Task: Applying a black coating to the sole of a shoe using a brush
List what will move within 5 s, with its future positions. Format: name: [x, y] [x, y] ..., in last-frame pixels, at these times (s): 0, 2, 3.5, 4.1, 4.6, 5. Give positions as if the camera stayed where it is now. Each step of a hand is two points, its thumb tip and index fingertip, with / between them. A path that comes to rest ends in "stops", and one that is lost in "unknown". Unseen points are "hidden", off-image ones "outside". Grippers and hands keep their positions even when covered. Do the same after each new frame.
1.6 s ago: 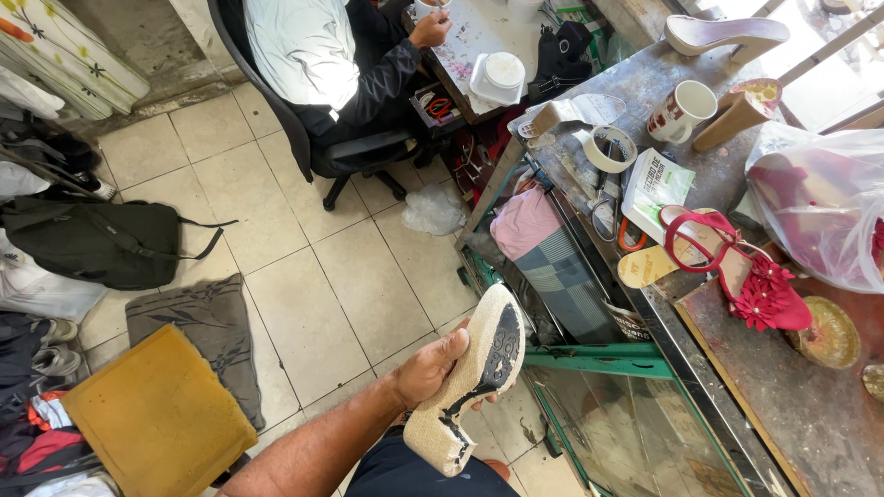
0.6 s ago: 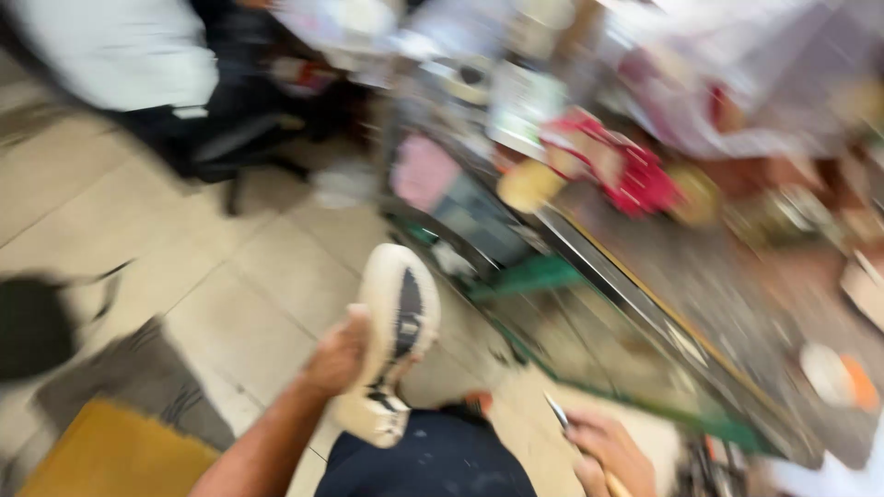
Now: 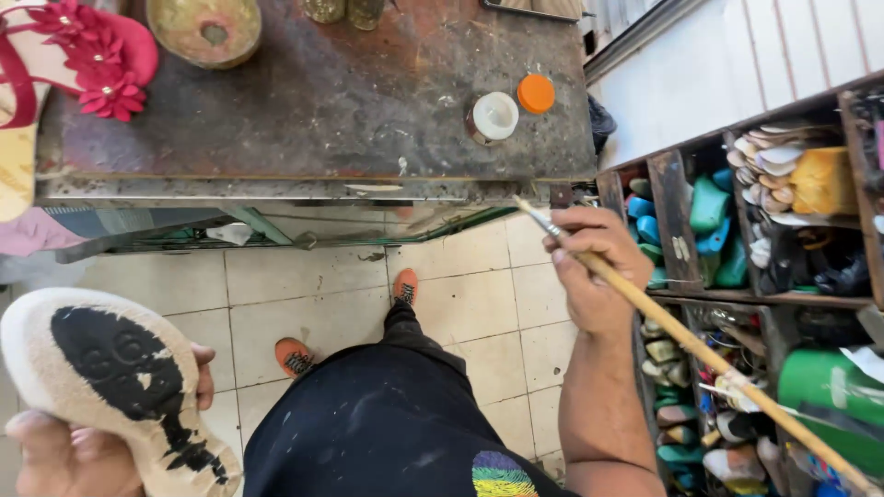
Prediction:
beige woven high-heel shoe sole: [127, 391] [372, 270] [380, 491] [370, 479] outside [386, 488]
long wooden-handled brush: [704, 353] [663, 35] [506, 383] [550, 475] [522, 394] [497, 383]
left hand: [14, 406]/[132, 328] [337, 293]/[328, 258] outside/[282, 438] outside/[277, 446] outside/[282, 446] outside/[291, 450]
right hand: [556, 243]/[564, 248] [666, 22]/[671, 34] outside outside outside outside/[389, 493]

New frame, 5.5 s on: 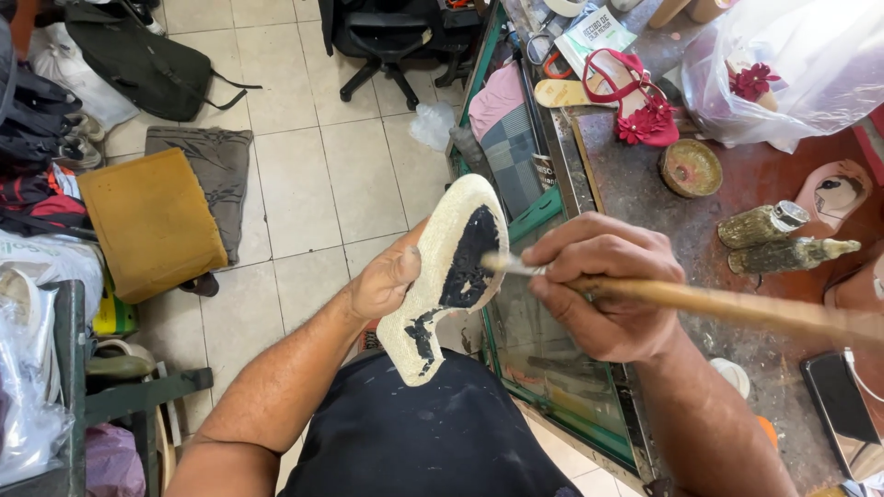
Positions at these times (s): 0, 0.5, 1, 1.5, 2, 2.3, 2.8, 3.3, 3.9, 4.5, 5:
beige woven high-heel shoe sole: [449, 276] [446, 280] [451, 286] [448, 282] [450, 291] [446, 292] [449, 299] [449, 300] [445, 290] [435, 266] [434, 276]
long wooden-handled brush: [704, 301] [695, 314] [689, 274] [646, 294] [658, 292] [653, 327] [663, 340] [697, 305] [703, 307] [670, 366] [665, 363]
left hand: [414, 259]/[474, 211] [410, 264]/[464, 212] [422, 266]/[472, 220] [431, 242]/[479, 216] [440, 244]/[486, 218] [436, 239]/[482, 226] [441, 249]/[488, 233] [423, 271]/[481, 220] [415, 272]/[464, 220] [393, 273]/[436, 217] [396, 286]/[442, 236]
right hand: [537, 273]/[549, 276] [534, 256]/[552, 259] [532, 232]/[554, 233] [498, 281]/[522, 276] [513, 278]/[531, 277] [500, 310]/[511, 325] [505, 303]/[521, 318] [539, 270]/[554, 272] [532, 256]/[543, 257] [510, 272]/[526, 286] [501, 270]/[518, 283]

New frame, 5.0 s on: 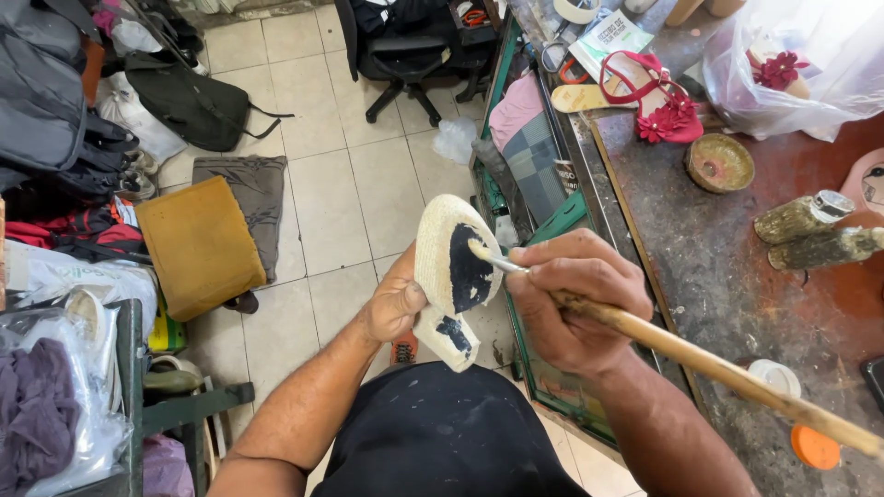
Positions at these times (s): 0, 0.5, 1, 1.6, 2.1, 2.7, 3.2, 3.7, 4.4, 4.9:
beige woven high-heel shoe sole: [453, 276] [457, 288] [461, 293] [476, 296] [470, 294] [516, 336] [545, 348] [554, 349] [418, 367] [463, 384]
long wooden-handled brush: [684, 352] [680, 319] [674, 266] [661, 300] outside outside outside outside [652, 419] [691, 416]
left hand: [417, 287]/[459, 238] [425, 289]/[459, 240] [434, 281]/[468, 236] [457, 257]/[492, 230] [465, 263]/[499, 293] [496, 298]/[534, 321] [532, 309]/[564, 324] [540, 293]/[596, 331] [440, 416]/[417, 316] [495, 426]/[431, 375]
right hand: [515, 266]/[532, 278] [505, 255]/[527, 263] [511, 249]/[528, 260] [507, 294]/[529, 298] outside [802, 377]/[811, 378] [874, 390]/[883, 393] outside [560, 393]/[583, 377] [550, 360]/[579, 362]

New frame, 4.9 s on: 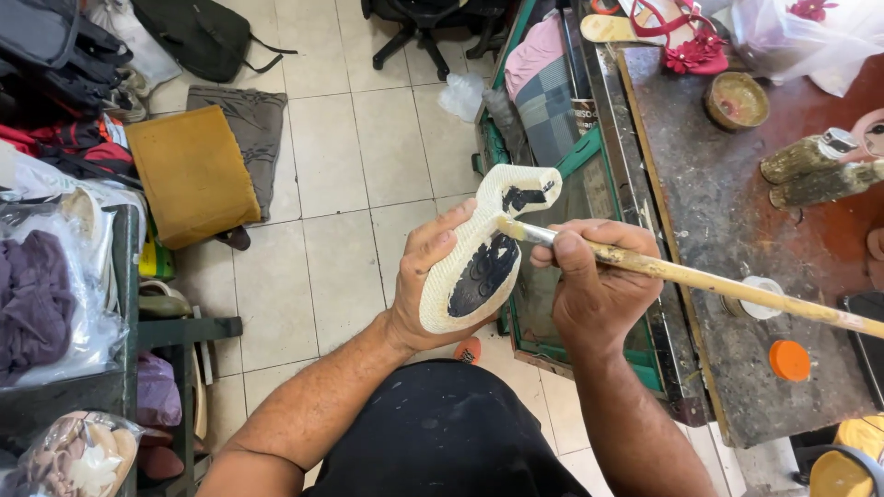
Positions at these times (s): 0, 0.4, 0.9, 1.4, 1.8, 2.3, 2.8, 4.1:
beige woven high-heel shoe sole: [482, 251] [513, 243] [513, 240] [504, 246] [507, 245] [505, 245] [498, 259] [468, 296]
long wooden-handled brush: [698, 279] [707, 284] [698, 332] [733, 269] [715, 287] [670, 337] [735, 286] [722, 229]
left hand: [507, 298]/[453, 236] [534, 294]/[490, 226] [534, 290]/[487, 220] [526, 299]/[476, 227] [526, 300]/[482, 228] [530, 299]/[489, 227] [518, 310]/[472, 240] [444, 289]/[499, 219]
right hand: [567, 235]/[594, 239] [568, 247]/[603, 249] [544, 292]/[564, 297] [586, 239]/[613, 242] [568, 247]/[599, 247] [516, 316]/[543, 317] [580, 254]/[616, 253] [577, 232]/[616, 220]

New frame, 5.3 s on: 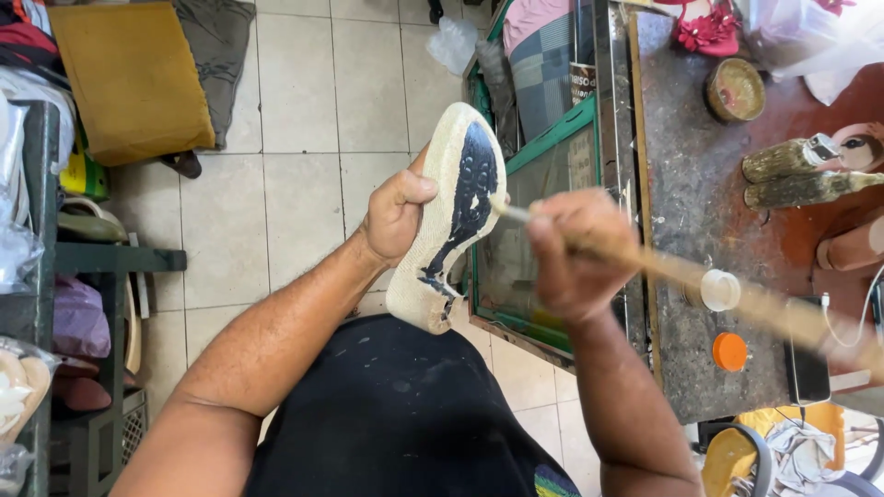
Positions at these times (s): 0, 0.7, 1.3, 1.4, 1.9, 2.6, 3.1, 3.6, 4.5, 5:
beige woven high-heel shoe sole: [450, 217] [449, 244] [507, 275] [521, 272] [546, 249] [525, 231] [501, 195] [406, 204] [474, 196] [470, 205]
long wooden-handled brush: [691, 279] [724, 214] outside outside outside outside [710, 291] [648, 182] [661, 269] [647, 281]
left hand: [435, 192]/[477, 138] [427, 221]/[470, 172] [488, 294]/[512, 256] [508, 293]/[524, 254] [539, 277]/[546, 228] [507, 216]/[539, 220] [457, 153]/[532, 146] [356, 152]/[448, 148] [422, 194]/[481, 140] [449, 197]/[485, 132]
right hand: [528, 236]/[553, 264] [488, 250]/[511, 256] [776, 317]/[789, 313] [761, 305]/[772, 302] [755, 289]/[772, 292] [882, 326]/[848, 313] [550, 229]/[575, 227] [499, 171]/[526, 166] [501, 248]/[544, 236] [504, 273]/[529, 266]

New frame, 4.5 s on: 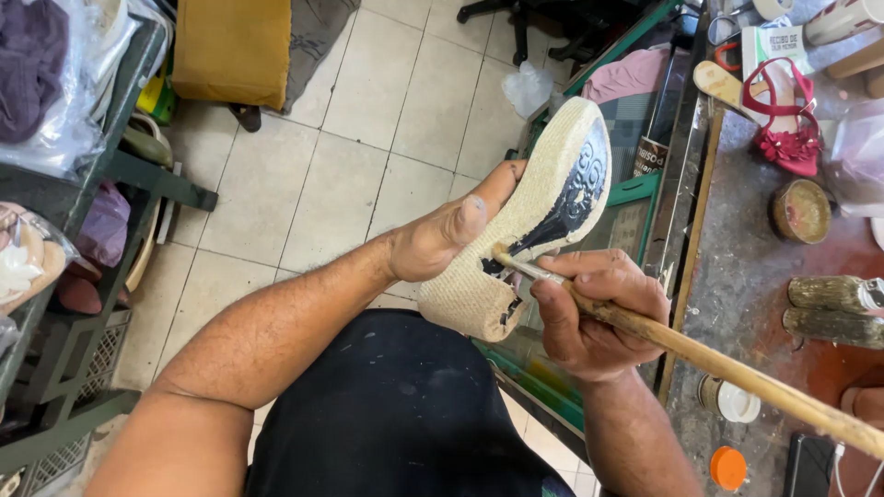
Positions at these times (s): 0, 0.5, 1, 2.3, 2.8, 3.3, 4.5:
beige woven high-heel shoe sole: [525, 224] [519, 232] [491, 245] [474, 273] [472, 262] [498, 216] [469, 237]
long wooden-handled brush: [698, 353] [684, 360] [607, 398] [760, 266] [696, 388] [643, 335] [634, 367]
left hand: [478, 205]/[546, 174] [504, 216]/[553, 167] [468, 205]/[543, 194] [437, 250]/[524, 227] [436, 258]/[521, 198] [442, 327]/[526, 187] [464, 216]/[517, 175]
right hand: [536, 283]/[582, 284] [534, 307]/[562, 307] [519, 301]/[531, 311] [603, 240]/[638, 250] [532, 292]/[569, 300] [497, 310]/[525, 302] [508, 275]/[525, 289]

